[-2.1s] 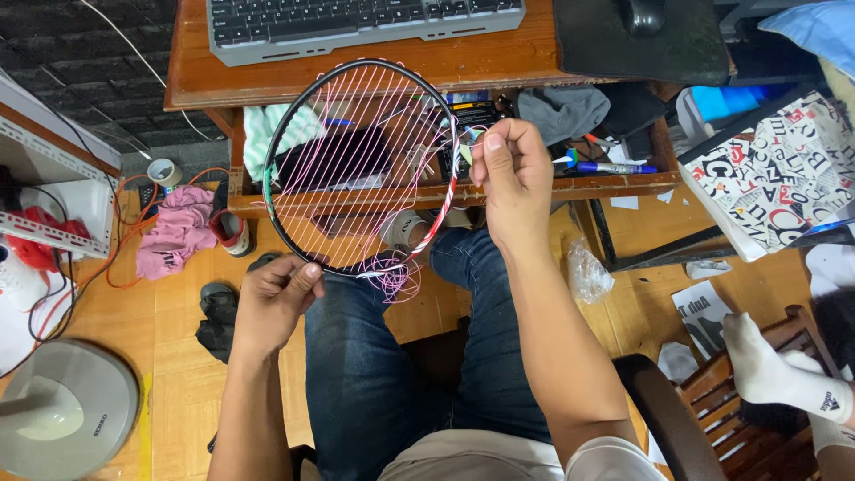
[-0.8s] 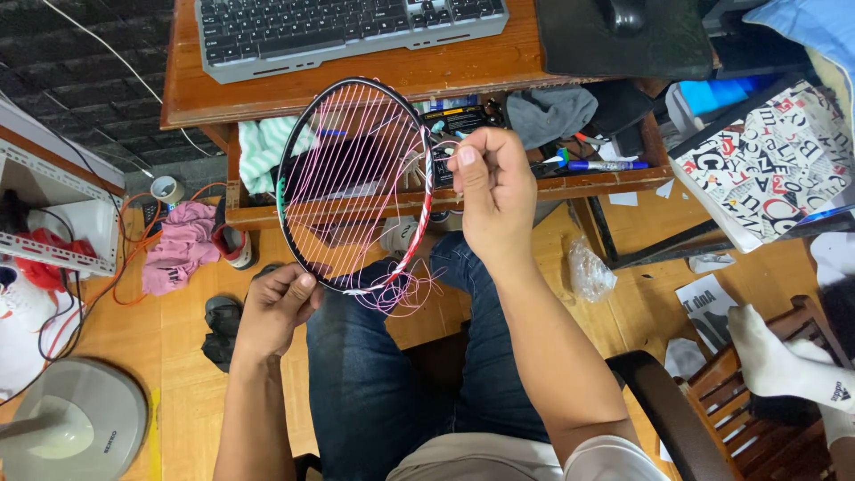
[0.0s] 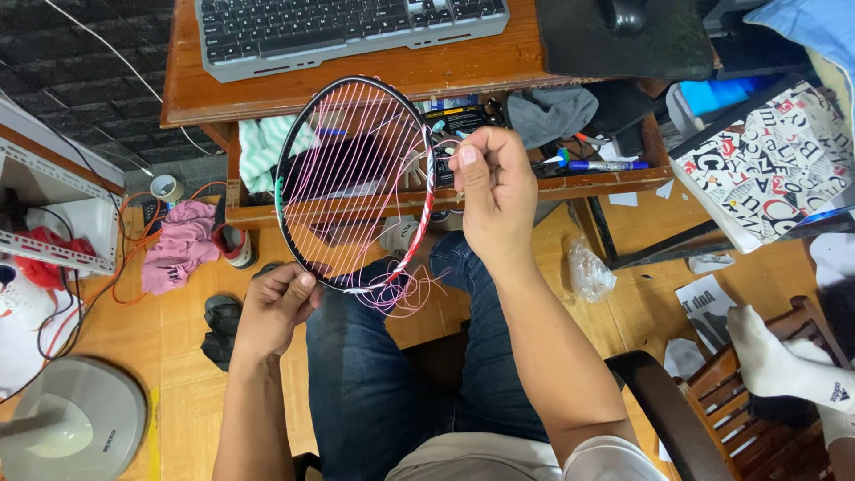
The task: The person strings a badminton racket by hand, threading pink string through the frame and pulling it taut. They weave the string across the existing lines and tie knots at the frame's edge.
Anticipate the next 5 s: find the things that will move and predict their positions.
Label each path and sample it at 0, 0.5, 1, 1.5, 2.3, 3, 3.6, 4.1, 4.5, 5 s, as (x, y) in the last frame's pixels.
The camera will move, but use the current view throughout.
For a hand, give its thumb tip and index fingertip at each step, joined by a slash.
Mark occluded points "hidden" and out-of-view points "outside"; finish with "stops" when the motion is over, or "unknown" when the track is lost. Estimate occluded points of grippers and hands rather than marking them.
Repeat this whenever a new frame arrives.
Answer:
badminton racket: (354, 184) (355, 185) (353, 184) (353, 183) (354, 181) (356, 166) (355, 182) (354, 180) (351, 181) (359, 185)
pink racket string: (401, 289) (396, 295) (396, 290) (399, 295) (397, 290) (367, 270) (375, 283) (376, 282) (375, 284) (379, 289)
left hand: (308, 272)/(314, 293) (311, 273)/(315, 294) (308, 273)/(313, 293) (308, 272)/(314, 293) (317, 269)/(320, 293) (313, 254)/(313, 266) (312, 267)/(311, 282) (311, 265)/(310, 283) (309, 267)/(309, 284) (314, 273)/(313, 287)
right hand: (465, 151)/(465, 149) (464, 150)/(464, 150) (467, 151)/(466, 151) (464, 150)/(463, 150) (449, 151)/(444, 153) (414, 201)/(416, 193) (385, 244)/(386, 235) (380, 244)/(381, 236) (382, 243)/(383, 235) (384, 264)/(383, 256)

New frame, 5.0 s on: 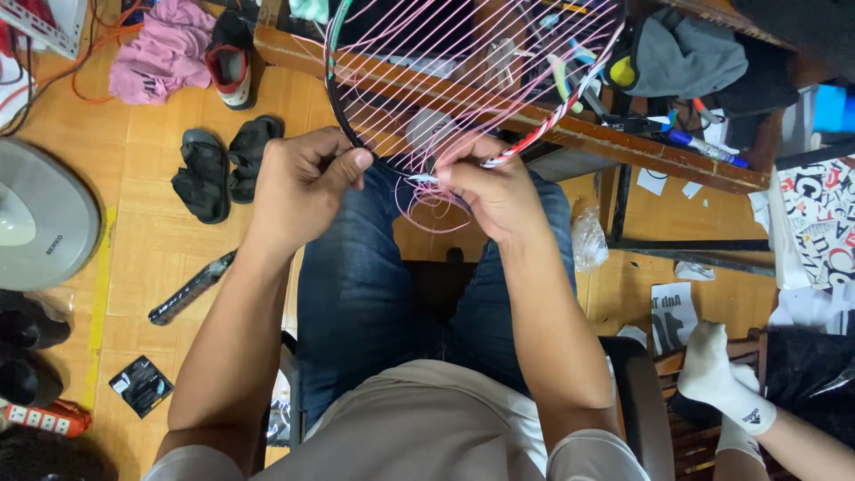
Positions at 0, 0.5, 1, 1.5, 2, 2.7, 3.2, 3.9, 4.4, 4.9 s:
badminton racket: (462, 64) (473, 51) (431, 16) (447, 15) outside (356, 13) outside (419, 12) (408, 27) (390, 25)
pink racket string: (430, 200) (442, 223) (447, 219) (464, 221) (467, 145) (417, 161) (472, 146) (444, 161) (425, 179) (406, 173)
left hand: (369, 153)/(360, 170) (370, 155)/(360, 177) (352, 134)/(345, 167) (366, 117)/(357, 144) (211, 98)/(213, 126) (310, 119)/(310, 142) (264, 104)/(269, 131) (352, 118)/(345, 145) (347, 122)/(339, 151) (335, 118)/(332, 145)
right hand: (446, 174)/(450, 165) (446, 178)/(441, 180) (459, 206)/(455, 197) (467, 193)/(467, 185) (786, 243)/(783, 254) (435, 128)/(429, 114) (575, 192)/(576, 182) (553, 117)/(551, 106) (480, 147)/(469, 150) (459, 147)/(447, 137)

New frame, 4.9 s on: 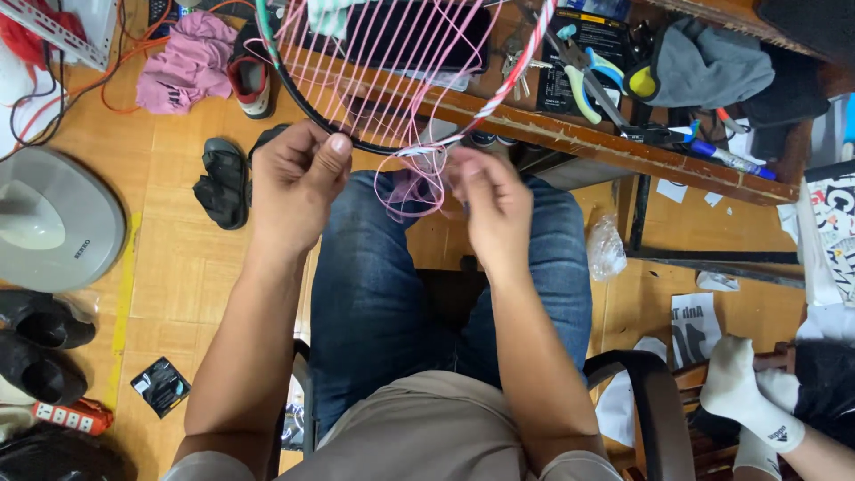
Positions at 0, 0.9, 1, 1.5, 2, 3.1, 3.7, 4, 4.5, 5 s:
badminton racket: (398, 47) (341, 39) (354, 34) (347, 38) (295, 32) (423, 41) (436, 66) (428, 66) (427, 65) (435, 67)
pink racket string: (414, 187) (426, 183) (414, 166) (383, 174) (504, 174) (478, 211) (469, 192) (465, 187) stops
left hand: (345, 135)/(342, 162) (305, 117)/(307, 140) (314, 120)/(318, 143) (310, 126)/(313, 146) (275, 106)/(280, 133) (357, 136)/(351, 167) (370, 142)/(367, 173) stops
right hand: (465, 162)/(454, 152) (585, 181)/(609, 150) (529, 164)/(541, 122) (406, 223)/(391, 193) (649, 264)/(648, 257) (560, 202)/(568, 177) (478, 198)/(476, 199) (474, 197)/(475, 197) (478, 194)/(481, 193) (485, 189)/(486, 190)

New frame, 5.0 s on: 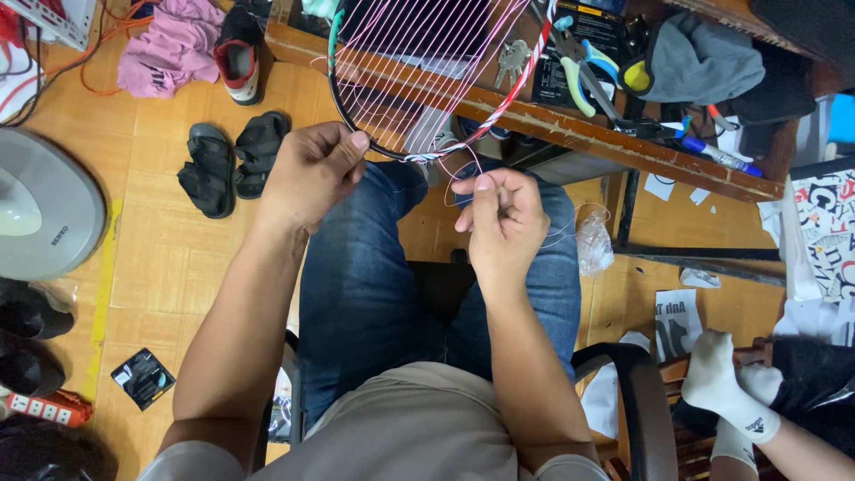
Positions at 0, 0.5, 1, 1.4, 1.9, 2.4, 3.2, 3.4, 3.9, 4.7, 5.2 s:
badminton racket: (436, 53) (458, 57) (486, 29) (505, 48) (511, 56) (513, 56) (502, 58) (479, 51) (459, 47) stops
pink racket string: (465, 174) (461, 194) (483, 183) (504, 193) (514, 203) (520, 208) stops
left hand: (364, 130)/(360, 163) (373, 143)/(361, 175) (393, 158)/(377, 169) (410, 173)/(391, 183) (414, 181)/(395, 188) (414, 184)/(395, 191) (404, 174)/(388, 196) (392, 164)/(376, 190) (375, 158)/(366, 184) stops
right hand: (484, 179)/(484, 180) (483, 164)/(480, 154) (508, 149)/(510, 143) (560, 136)/(565, 133) (576, 133)/(577, 134) (589, 127)/(589, 128) (639, 108)/(631, 105) (666, 105)/(661, 108) (632, 100)/(636, 93) (628, 95)/(634, 89) (624, 96)/(632, 89)

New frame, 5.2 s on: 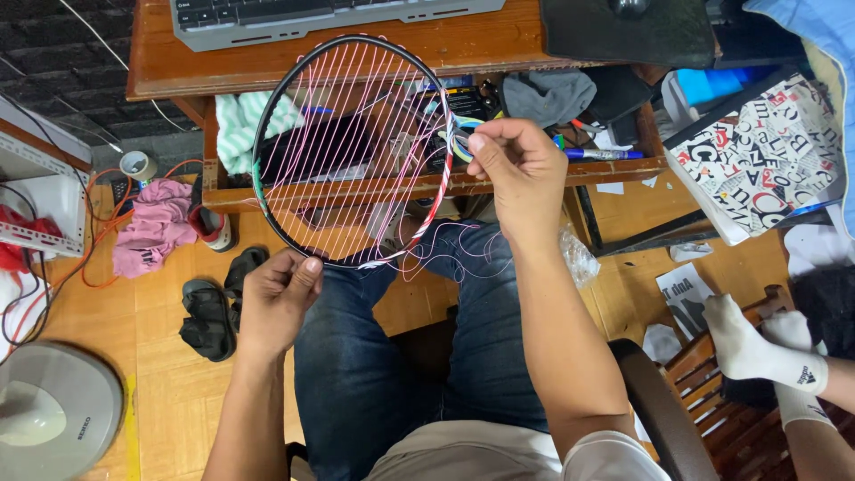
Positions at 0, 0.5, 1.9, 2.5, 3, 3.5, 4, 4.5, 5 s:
badminton racket: (353, 151) (353, 152) (362, 154) (352, 151) (344, 136) (377, 151) (396, 154) (400, 155) (309, 135)
pink racket string: (438, 247) (438, 248) (451, 248) (435, 249) (392, 236) (381, 224) (372, 249) (370, 255) (361, 245)
left hand: (317, 259)/(318, 280) (317, 259)/(318, 281) (321, 260)/(319, 283) (319, 261)/(308, 271) (311, 253)/(302, 254) (323, 264)/(305, 284) (331, 269)/(314, 284) (332, 271)/(318, 274) (297, 255)/(298, 264)
right hand: (475, 139)/(479, 132) (473, 140)/(477, 131) (470, 138)/(477, 126) (456, 173)/(455, 165) (402, 241)/(398, 239) (410, 214)/(406, 208) (398, 217)/(394, 211) (387, 222)/(384, 216) (376, 226)/(370, 207)

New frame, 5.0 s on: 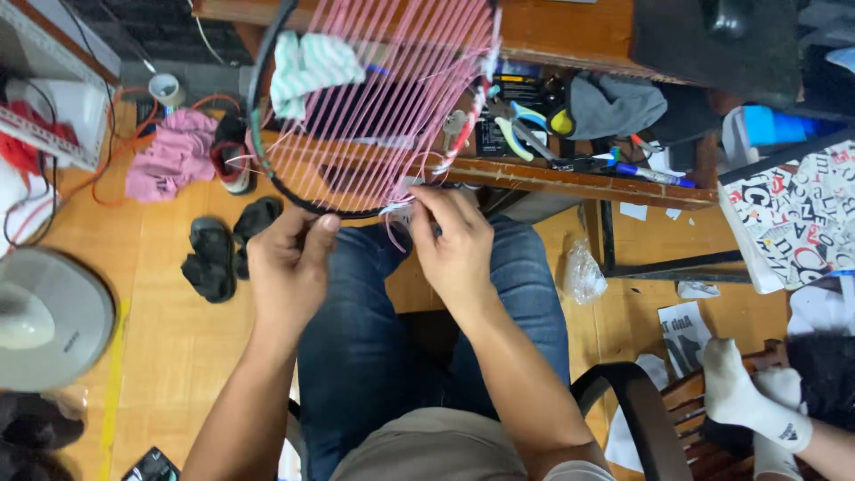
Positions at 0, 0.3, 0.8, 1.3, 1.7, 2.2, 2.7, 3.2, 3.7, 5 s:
badminton racket: (374, 96) (318, 85) (158, 69) (231, 90) (258, 60) (246, 44) (212, 84) (228, 109) (197, 120) (338, 112)
pink racket string: (398, 220) (379, 225) (418, 172) (377, 184) (395, 168) (375, 163) (369, 196) (413, 182) (398, 184) (403, 206)
left hand: (332, 215)/(330, 224) (312, 211)/(310, 208) (225, 169)/(225, 176) (259, 144)/(258, 161) (286, 101)/(290, 119) (271, 107)/(277, 125) (237, 149)/(236, 173) (256, 187)/(262, 201) (231, 188)/(239, 203) (322, 202)/(321, 225)
right hand: (417, 205)/(417, 184) (388, 256)/(384, 248) (604, 227)/(600, 227) (396, 311)/(393, 310) (394, 322)/(390, 316) (404, 323)/(402, 323) (578, 382)/(572, 390) (580, 299)/(571, 308) (565, 276)/(560, 292) (446, 201)/(452, 201)

